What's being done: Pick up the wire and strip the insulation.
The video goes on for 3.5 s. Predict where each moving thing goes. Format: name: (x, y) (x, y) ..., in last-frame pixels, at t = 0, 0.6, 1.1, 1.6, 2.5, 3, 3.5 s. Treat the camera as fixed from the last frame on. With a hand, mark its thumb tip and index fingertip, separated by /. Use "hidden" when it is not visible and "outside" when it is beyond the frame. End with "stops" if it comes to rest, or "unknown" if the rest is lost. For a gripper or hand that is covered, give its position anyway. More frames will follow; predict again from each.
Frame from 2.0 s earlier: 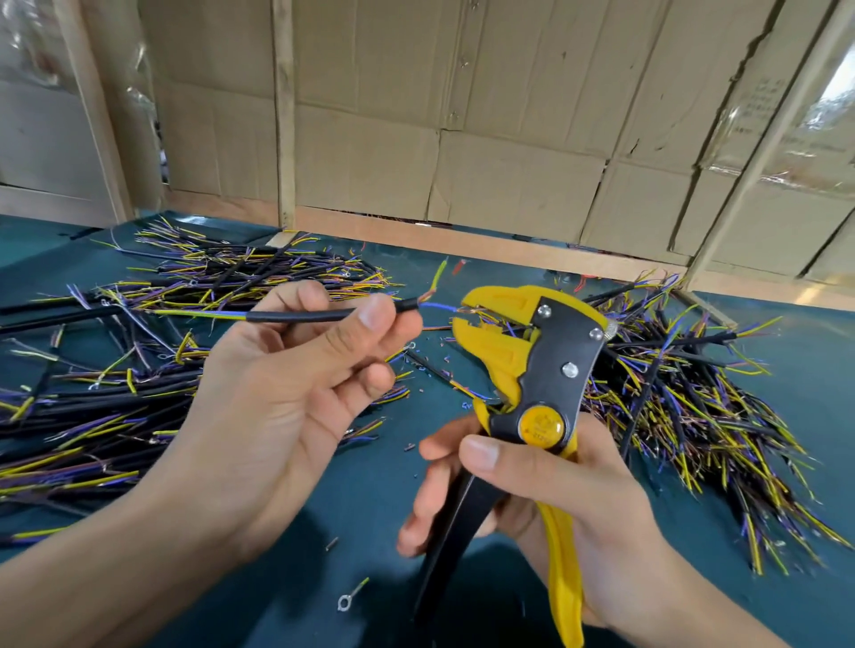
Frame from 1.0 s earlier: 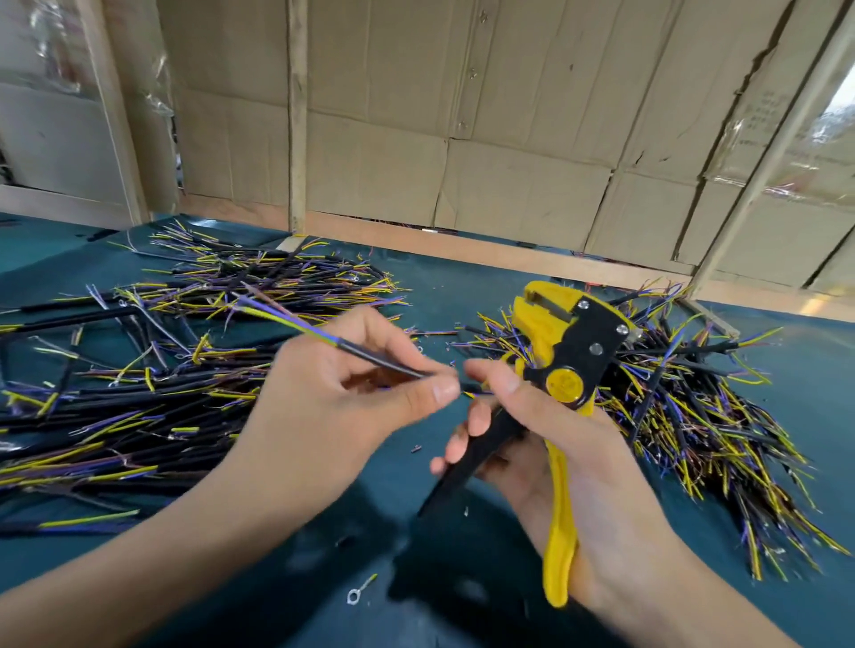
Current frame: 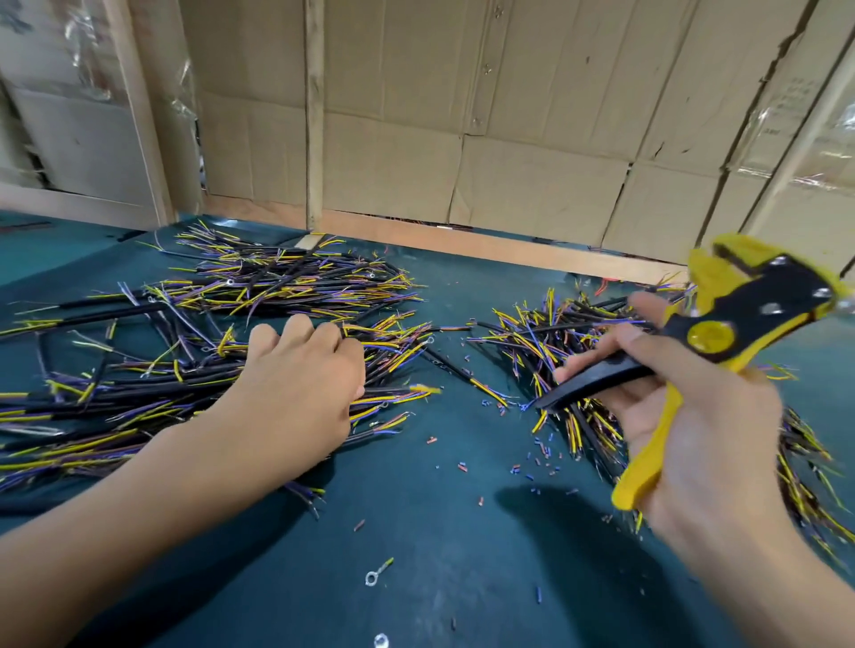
yellow and black wire stripper: (711, 338) (594, 372) (645, 352) (614, 364) (604, 369) (543, 411) (549, 429)
black three-core wire: hidden (429, 354) (456, 417) (438, 332) (419, 321) (375, 277) (384, 285)
left hand: (361, 370)/(357, 364) (360, 383)/(424, 351) (448, 453)/(449, 458) (461, 393)/(468, 384) (448, 370)/(455, 351) (417, 313)/(425, 313) (433, 329)/(438, 328)
right hand: (622, 332)/(631, 303) (518, 388)/(521, 370) (559, 353)/(572, 337) (528, 356)/(536, 360) (521, 389)/(519, 354) (475, 420)/(460, 422) (477, 441)/(478, 460)

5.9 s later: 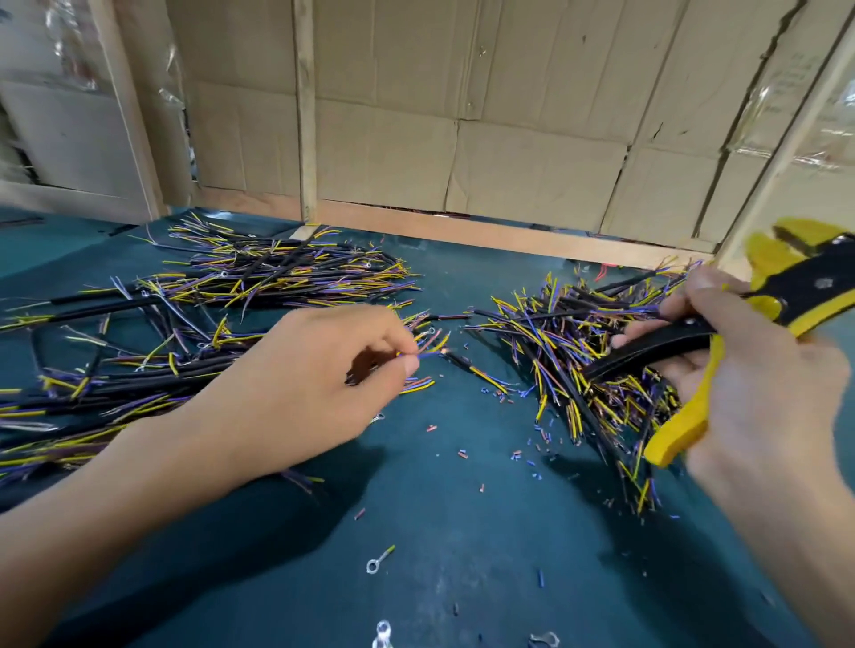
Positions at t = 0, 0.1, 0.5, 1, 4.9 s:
yellow and black wire stripper: hidden (704, 317) (623, 361) (600, 377) (584, 359)
black three-core wire: (367, 363) (372, 349) (418, 372) (423, 374) (445, 374)
left hand: (414, 362)/(413, 367) (426, 341)/(434, 344) (450, 370)/(469, 363) (468, 374)/(473, 381) (446, 367)/(445, 355)

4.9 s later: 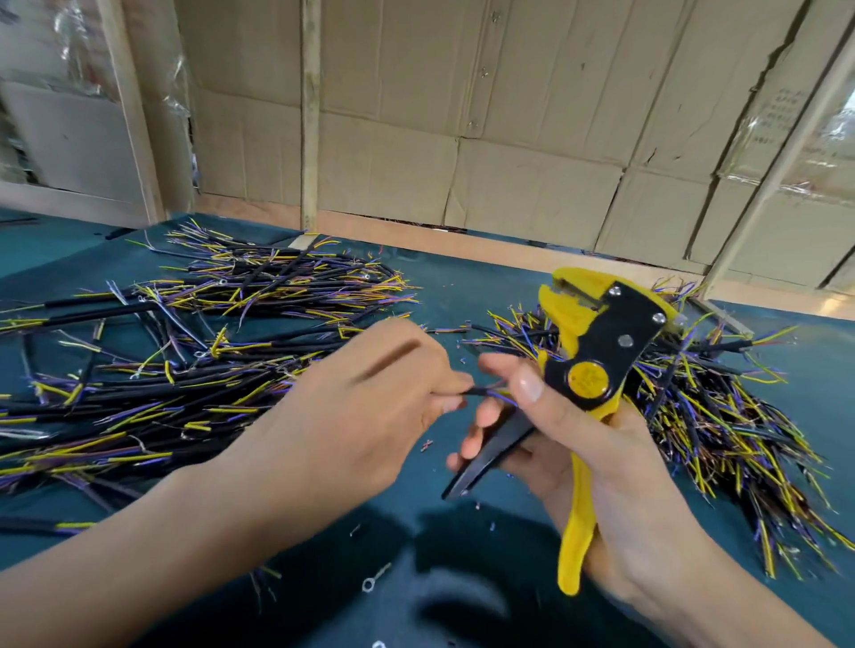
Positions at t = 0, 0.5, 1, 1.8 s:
yellow and black wire stripper: (586, 382) (608, 373) (628, 365) (601, 392)
black three-core wire: hidden (320, 354) (419, 342) (420, 420)
left hand: (449, 384)/(448, 373) (343, 362)/(334, 339) (414, 344)/(422, 323) (474, 376)/(470, 390)

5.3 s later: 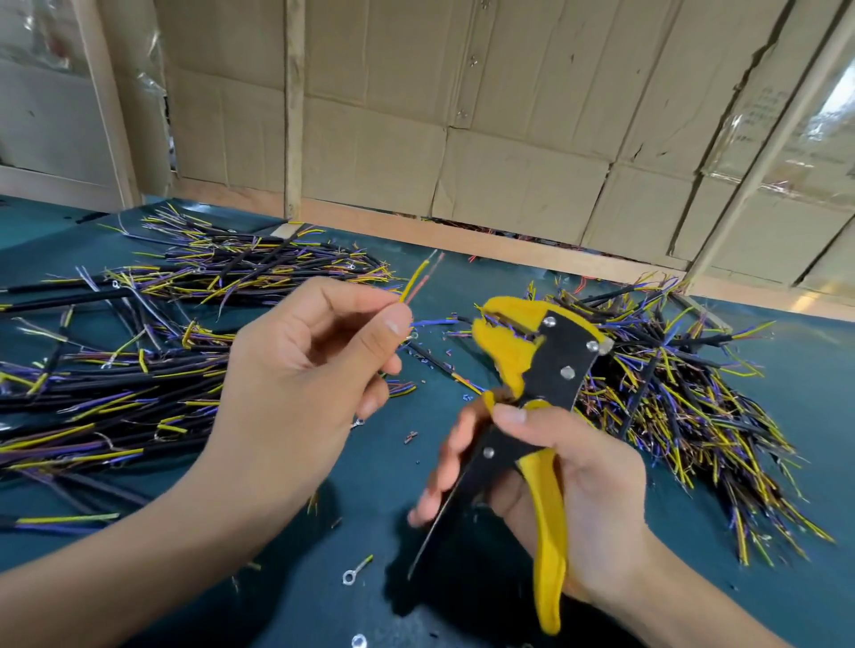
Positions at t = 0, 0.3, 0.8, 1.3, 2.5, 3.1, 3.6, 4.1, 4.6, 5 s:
yellow and black wire stripper: hidden (573, 397) (739, 329) (732, 328) (641, 368) (553, 404) (557, 402) (558, 404) (516, 395) (518, 410)
black three-core wire: hidden hidden hidden (348, 354) (443, 417) (411, 320) (417, 326) (410, 346) (351, 231) (389, 268)

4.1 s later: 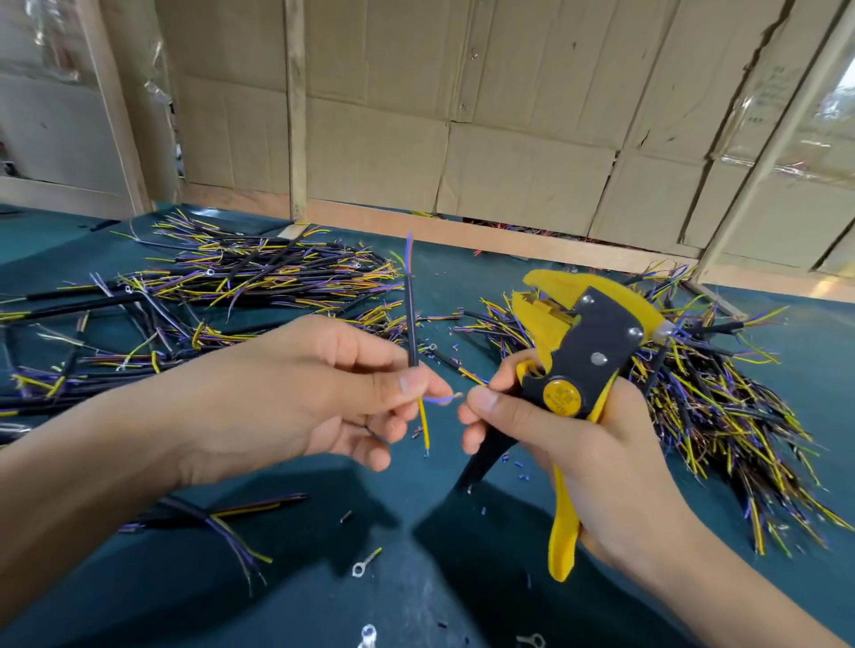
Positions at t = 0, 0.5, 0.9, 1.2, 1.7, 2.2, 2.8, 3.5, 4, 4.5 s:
yellow and black wire stripper: (562, 395) (519, 387) (522, 402) (529, 410) (535, 394) (533, 406) (525, 423) (513, 423) stops
black three-core wire: (412, 341) (349, 228) (388, 264) (384, 261) (352, 249) (301, 279) (281, 277) (254, 293) (285, 339) (301, 352)
left hand: (428, 392)/(448, 416) (374, 269)/(423, 269) (418, 306)/(458, 302) (422, 303)/(459, 300) (412, 305)/(438, 314) (393, 285)/(403, 274) (380, 282)/(389, 280) (372, 265)/(375, 260) (417, 297)/(435, 310) (420, 318)/(434, 334)
right hand: (466, 403)/(489, 397) (479, 387)/(439, 373) (475, 392)/(422, 423) (467, 409)/(438, 444) (462, 434)/(462, 481) (468, 425)/(432, 442) (453, 433)/(425, 449) (442, 454)/(419, 461) unknown

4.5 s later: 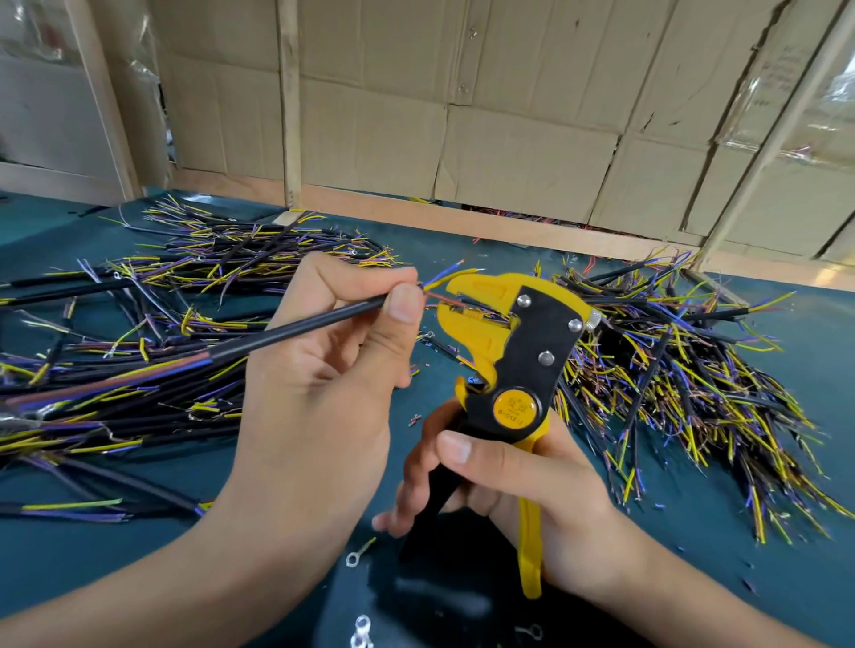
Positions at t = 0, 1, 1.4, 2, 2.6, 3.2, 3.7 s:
yellow and black wire stripper: (514, 408) (782, 288) (793, 276) (540, 358) (568, 345) (575, 344) (575, 342)
black three-core wire: (287, 331) (611, 254) hidden hidden hidden hidden hidden
black three-core wire: hidden (328, 389) (341, 360) (412, 344) (373, 297) (361, 246) hidden
black three-core wire: hidden hidden hidden (316, 419) (316, 419) (316, 419) (386, 415)
left hand: (413, 296)/(428, 313) (382, 395)/(372, 374) (393, 362)/(384, 372) (391, 266)/(416, 270) (325, 231)/(345, 228) (355, 273)/(376, 231) (405, 411)/(389, 405)
right hand: (448, 437)/(437, 464) (664, 284)/(677, 282) (672, 272)/(688, 236) (449, 410)/(457, 380) (476, 399)/(477, 353) (480, 381)/(491, 350) (490, 376)/(494, 350)

